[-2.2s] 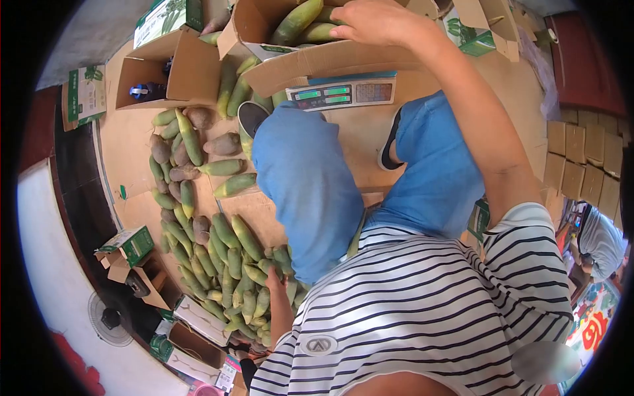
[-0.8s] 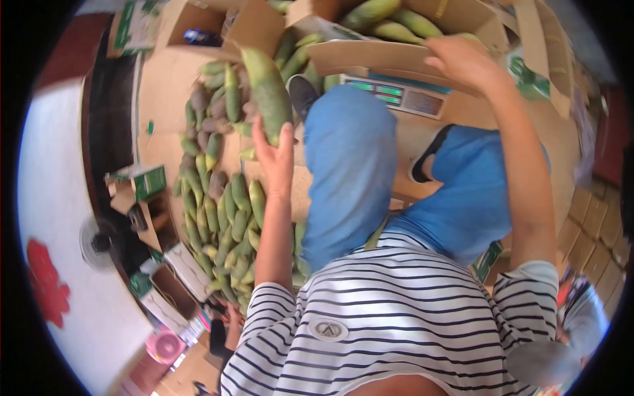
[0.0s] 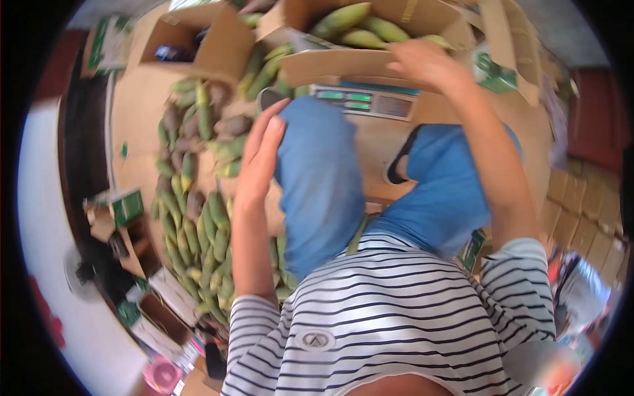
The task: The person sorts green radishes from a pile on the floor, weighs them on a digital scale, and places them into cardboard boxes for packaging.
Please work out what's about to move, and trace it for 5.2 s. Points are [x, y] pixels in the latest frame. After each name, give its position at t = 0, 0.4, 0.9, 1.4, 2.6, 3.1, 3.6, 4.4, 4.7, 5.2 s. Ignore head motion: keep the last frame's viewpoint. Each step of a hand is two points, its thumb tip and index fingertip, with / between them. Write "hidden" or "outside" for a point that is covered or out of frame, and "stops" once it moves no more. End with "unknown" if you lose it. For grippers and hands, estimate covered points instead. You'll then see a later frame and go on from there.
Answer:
cardboard box with green print and rope handles: [367, 40] [367, 40] [405, 39] [371, 26] [491, 180] [497, 230] [486, 227] stops
cardboard box with green print and rope handles: [505, 54] [505, 54] [505, 54] [505, 54] [505, 54] [505, 54] [505, 54] [520, 122] [505, 118] [399, 21]
left hand: [278, 122]/[288, 107] [445, 43]/[426, 11] [365, 61]/[361, 39] [364, 65]/[362, 53] [523, 135]/[524, 130] [475, 100]/[476, 91] [448, 109]/[451, 98] [440, 115]/[447, 104] [434, 110]/[433, 105] [447, 116]/[450, 113]
right hand: [393, 67]/[400, 57] [397, 69]/[403, 60] [390, 60]/[383, 50] outside [504, 216]/[507, 216] [493, 262]/[491, 268] [528, 103]/[529, 94] [506, 141]/[512, 145] [500, 129]/[506, 127] [432, 63]/[429, 52]

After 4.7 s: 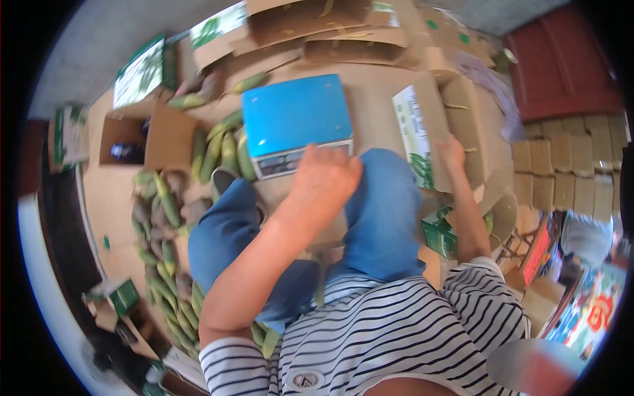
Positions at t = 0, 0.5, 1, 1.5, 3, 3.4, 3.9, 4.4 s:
cardboard box with green print and rope handles: [438, 131] [308, 81] [279, 108] [287, 105] stops
cardboard box with green print and rope handles: hidden hidden [504, 236] [442, 186] [460, 121] [441, 72] [432, 62] [434, 70]
left hand: [345, 175]/[343, 171] [355, 180]/[356, 177] [346, 172]/[346, 166] [337, 185]/[330, 177] [336, 185]/[331, 176] [333, 177]/[333, 171] [341, 192]/[340, 175] [342, 192]/[344, 173]
right hand: [438, 141]/[444, 135] [341, 118]/[336, 108] [307, 120]/[299, 97] [456, 157]/[480, 144] [452, 132]/[456, 130] [426, 99]/[435, 92] [431, 84]/[436, 80] [318, 78]/[311, 64]

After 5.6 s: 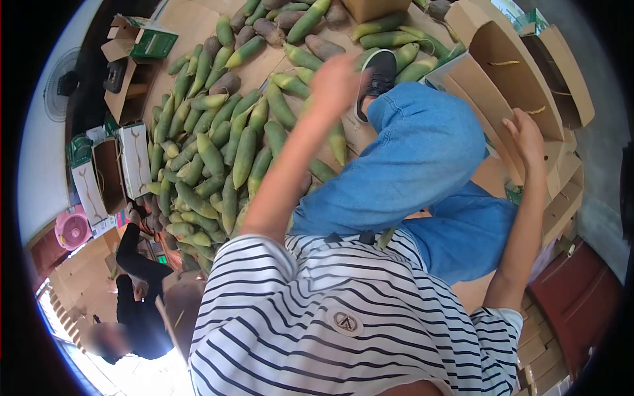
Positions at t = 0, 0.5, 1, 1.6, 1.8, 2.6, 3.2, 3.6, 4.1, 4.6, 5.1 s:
cardboard box with green print and rope handles: [500, 89] [508, 96] [509, 100] [500, 93] [503, 98] [496, 94] [508, 106] [508, 101] [502, 109] [502, 98] [506, 96]
green radish: hidden [283, 142] [530, 72] hidden hidden hidden hidden hidden hidden hidden hidden
green radish with yellowish tip: hidden hidden hidden hidden hidden [272, 161] [300, 138] [530, 46] [496, 71] stops
green radish: [279, 104] [279, 104] [279, 104] [279, 104] [279, 104] [279, 104] [279, 104] [279, 104] [279, 104] [315, 120] [350, 113]
left hand: [368, 80]/[358, 69] [294, 151]/[284, 152] [503, 90]/[518, 58] [424, 68]/[426, 53] [297, 155]/[289, 141] [287, 180]/[272, 168] [309, 153]/[294, 134] [544, 74]/[535, 37] [315, 147]/[307, 143] [308, 153]/[289, 140] [327, 129]/[328, 135]
right hand: [507, 120]/[514, 112] [509, 121]/[512, 120] [499, 125]/[499, 115] [497, 127]/[495, 116] [505, 126]/[500, 121] [505, 133]/[507, 128] [516, 140]/[518, 135] [512, 135]/[514, 128] [512, 131]/[515, 124] [510, 130]/[514, 119] [514, 132]/[513, 130]

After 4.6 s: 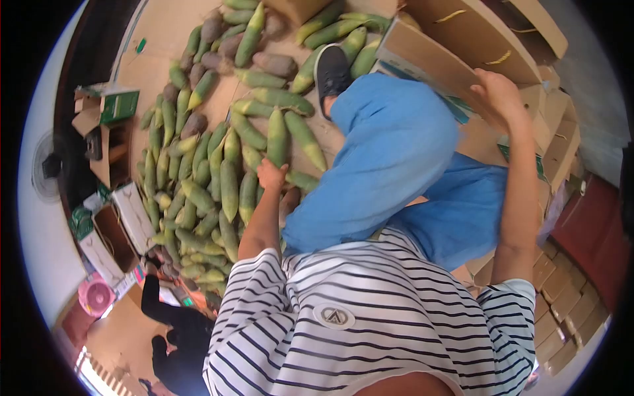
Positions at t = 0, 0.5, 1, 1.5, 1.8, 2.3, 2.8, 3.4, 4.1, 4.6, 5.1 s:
cardboard box with green print and rope handles: [461, 54] [475, 52] [473, 57] [458, 52] [454, 49] [470, 53] [475, 52] [454, 56] [460, 54] [470, 51] [453, 57]
green radish: [277, 139] [287, 126] [473, 53] [466, 50] [462, 49] [456, 47] hidden hidden hidden hidden hidden
green radish: [248, 196] [248, 196] [248, 196] [248, 196] [223, 186] [282, 151] [526, 66] hidden hidden hidden hidden
green radish: [302, 180] [302, 180] [302, 180] [302, 180] [302, 180] [302, 180] [302, 180] [302, 180] [280, 136] [476, 29] hidden
left hand: [286, 169]/[265, 162] [289, 145]/[292, 150] [427, 52]/[405, 25] [251, 189]/[237, 183] [239, 203]/[222, 203] [275, 154]/[279, 154] [394, 55]/[369, 20] [284, 199]/[272, 196] [294, 143]/[277, 138] [416, 26]/[392, 3] [257, 192]/[242, 185]
right hand: [477, 87]/[478, 74] [482, 88]/[481, 86] [482, 90]/[480, 87] [478, 84]/[482, 75] [478, 83]/[483, 74] [480, 84]/[484, 81] [482, 86]/[483, 83] [478, 84]/[480, 72] [477, 83]/[480, 73] [478, 84]/[483, 78] [477, 82]/[481, 72]

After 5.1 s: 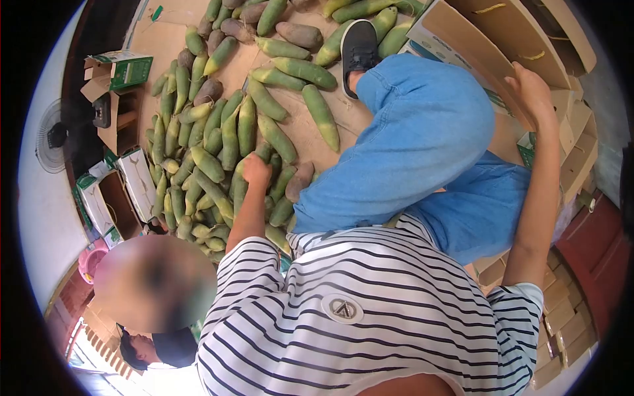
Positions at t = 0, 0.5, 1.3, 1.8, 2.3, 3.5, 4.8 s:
cardboard box with green print and rope handles: [490, 49] [502, 46] [501, 48] [493, 56] [504, 47] [497, 53] [497, 53]
green radish: [261, 155] [276, 149] [493, 60] stops
brownish-purple radish: [300, 180] [300, 180] [304, 175] [306, 172] [311, 136] [476, 41] [476, 41]
left hand: [269, 163]/[255, 156] [286, 163]/[266, 157] [435, 41]/[409, 20] [310, 182]/[298, 171] [315, 142]/[302, 130] [312, 161]/[305, 155] [324, 122]/[318, 124]
right hand: [511, 78]/[516, 69] [511, 81]/[517, 78] [513, 83]/[516, 80] [511, 80]/[517, 74] [511, 81]/[517, 78] [519, 63]/[527, 57] [504, 70]/[513, 66]

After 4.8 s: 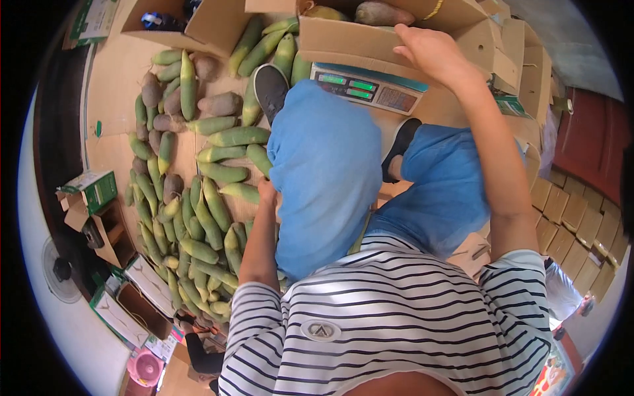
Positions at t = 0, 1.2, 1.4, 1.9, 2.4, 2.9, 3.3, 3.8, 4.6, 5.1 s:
cardboard box with green print and rope handles: [386, 30] [427, 30] [431, 39] [433, 32] [427, 28] [413, 14] [421, 16] [532, 113] [463, 259] [542, 254]
cardboard box with green print and rope handles: hidden [536, 210] [536, 210] [506, 190] [541, 171] [546, 129] [543, 138] stops
left hand: [276, 173]/[274, 176] [410, 61]/[413, 35] [410, 70]/[414, 46] [398, 56]/[405, 37] [395, 50]/[404, 34] [387, 44]/[392, 33] [390, 50]/[390, 38] [485, 119]/[489, 119] [523, 214]/[527, 208] [510, 138]/[509, 130]
right hand: [399, 47]/[407, 37] [420, 55]/[414, 44] [506, 58]/[500, 42] [486, 221]/[494, 217] [536, 181]/[538, 183] [560, 128]/[562, 123] outside [527, 104]/[532, 98] [462, 282]/[463, 283] [538, 152]/[542, 153]

